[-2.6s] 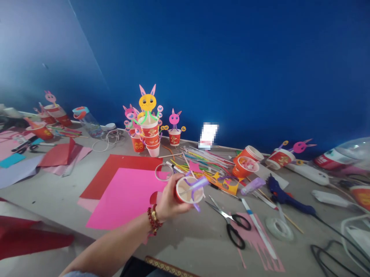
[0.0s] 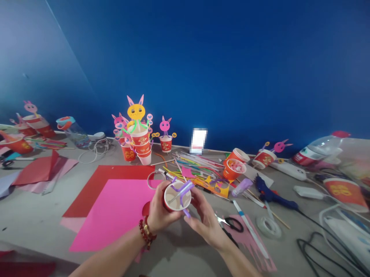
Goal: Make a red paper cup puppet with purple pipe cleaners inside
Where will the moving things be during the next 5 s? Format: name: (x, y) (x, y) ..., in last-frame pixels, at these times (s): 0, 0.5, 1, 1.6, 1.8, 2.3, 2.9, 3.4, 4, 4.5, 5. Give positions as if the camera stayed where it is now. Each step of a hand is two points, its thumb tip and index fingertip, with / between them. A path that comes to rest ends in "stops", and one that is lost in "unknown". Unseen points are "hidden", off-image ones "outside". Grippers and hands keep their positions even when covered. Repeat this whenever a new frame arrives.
left hand: (182, 212)/(169, 185) (181, 214)/(169, 189) (183, 218)/(172, 189) (187, 219)/(175, 189) (188, 219)/(175, 189) (187, 220)/(174, 189) (186, 218)/(173, 188) (187, 214)/(175, 188) stops
right hand: (187, 215)/(187, 187) (185, 216)/(189, 188) (192, 219)/(189, 212) (192, 219)/(189, 217) (192, 219)/(189, 217) (192, 218)/(190, 217) (191, 217)/(190, 216) stops

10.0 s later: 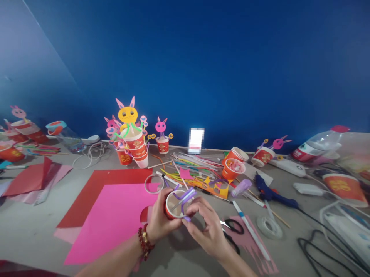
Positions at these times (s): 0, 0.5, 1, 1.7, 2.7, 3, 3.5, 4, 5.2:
red paper cup with purple straws: (177, 205) (177, 205) (177, 206) (177, 206) (177, 206) (176, 206) (177, 206) (179, 204) (180, 213)
right hand: (187, 217)/(188, 217) (187, 219)/(188, 220) (187, 220)/(188, 220) (187, 221)/(189, 222) (187, 220)/(188, 220) (187, 220)/(189, 221) (188, 221)/(188, 220) (193, 217)/(189, 211) (233, 191)/(229, 185)

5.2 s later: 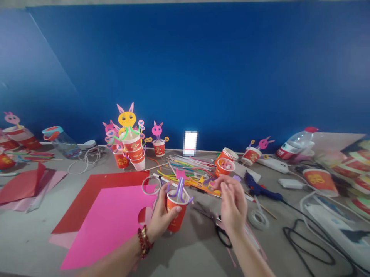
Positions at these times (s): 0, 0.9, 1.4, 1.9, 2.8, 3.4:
red paper cup with purple straws: (177, 209) (190, 240) (188, 246) (178, 228) (165, 204) (152, 185)
left hand: (180, 205)/(171, 183) (196, 236)/(186, 202) (190, 233)/(182, 206) unknown
right hand: (223, 184)/(220, 180) (234, 233)/(229, 226) (235, 232)/(231, 228) (234, 232)/(230, 227) (233, 232)/(230, 227) (239, 231)/(234, 227)

